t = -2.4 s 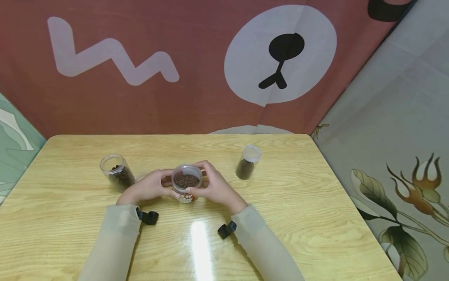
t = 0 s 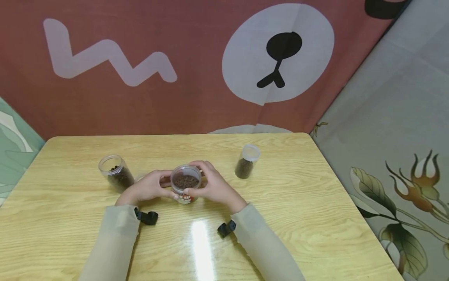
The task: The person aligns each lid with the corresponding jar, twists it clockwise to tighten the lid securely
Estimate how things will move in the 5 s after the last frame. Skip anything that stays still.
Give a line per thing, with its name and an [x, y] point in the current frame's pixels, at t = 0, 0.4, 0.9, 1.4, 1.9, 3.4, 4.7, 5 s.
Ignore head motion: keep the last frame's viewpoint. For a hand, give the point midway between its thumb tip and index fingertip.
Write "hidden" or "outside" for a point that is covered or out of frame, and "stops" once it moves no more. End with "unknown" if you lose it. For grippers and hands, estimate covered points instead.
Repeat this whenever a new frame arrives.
wide clear jar with red label: [185, 190] [185, 190] [185, 190] [185, 189] [184, 181] [189, 173] stops
wide clear lid: [186, 178] [186, 179] [186, 179] [186, 177] [184, 170] [188, 163] stops
left hand: [184, 187] [184, 188] [184, 188] [183, 186] [183, 180] [186, 170] stops
right hand: [187, 178] [187, 179] [188, 179] [188, 176] [191, 173] [198, 163] stops

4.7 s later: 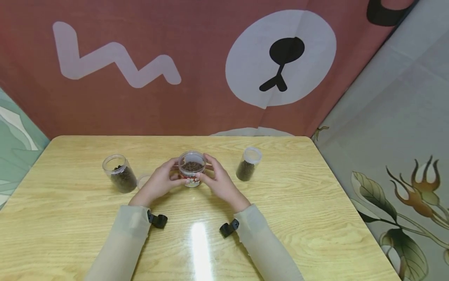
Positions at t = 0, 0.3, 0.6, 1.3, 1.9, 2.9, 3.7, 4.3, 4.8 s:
left hand: [189, 169] [188, 168] [187, 168] [182, 167] [175, 160] [154, 148] [126, 143] [124, 148] [125, 155]
right hand: [202, 163] [202, 163] [202, 163] [205, 163] [207, 159] [204, 160] [193, 166] [184, 171] [171, 172]

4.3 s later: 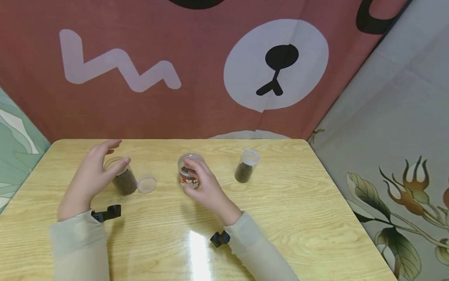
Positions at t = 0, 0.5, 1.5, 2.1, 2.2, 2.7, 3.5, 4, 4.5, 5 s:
left hand: [126, 150] [127, 157] [126, 166] [123, 168] [123, 168] [123, 170] [123, 173] stops
right hand: [184, 172] [172, 173] [155, 178] [148, 182] [148, 182] [147, 183] [144, 184] [144, 183] [145, 182] [147, 181]

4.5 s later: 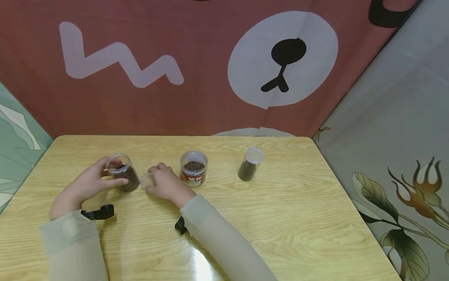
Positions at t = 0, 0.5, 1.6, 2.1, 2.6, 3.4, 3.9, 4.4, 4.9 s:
tall clear jar of dark beans: [124, 173] [124, 174] [135, 181] [143, 184] [150, 187] [157, 187] stops
small translucent lid: [147, 181] [150, 181] [155, 169] [154, 164] [162, 160] [166, 159] [163, 162] [159, 166] [156, 170]
left hand: [125, 171] [126, 172] [136, 178] [144, 181] [151, 184] [157, 183] [158, 184] [156, 186] [154, 187]
right hand: [147, 180] [150, 179] [154, 167] [157, 162] [164, 158] [166, 158] [165, 166] [161, 172] [158, 175]

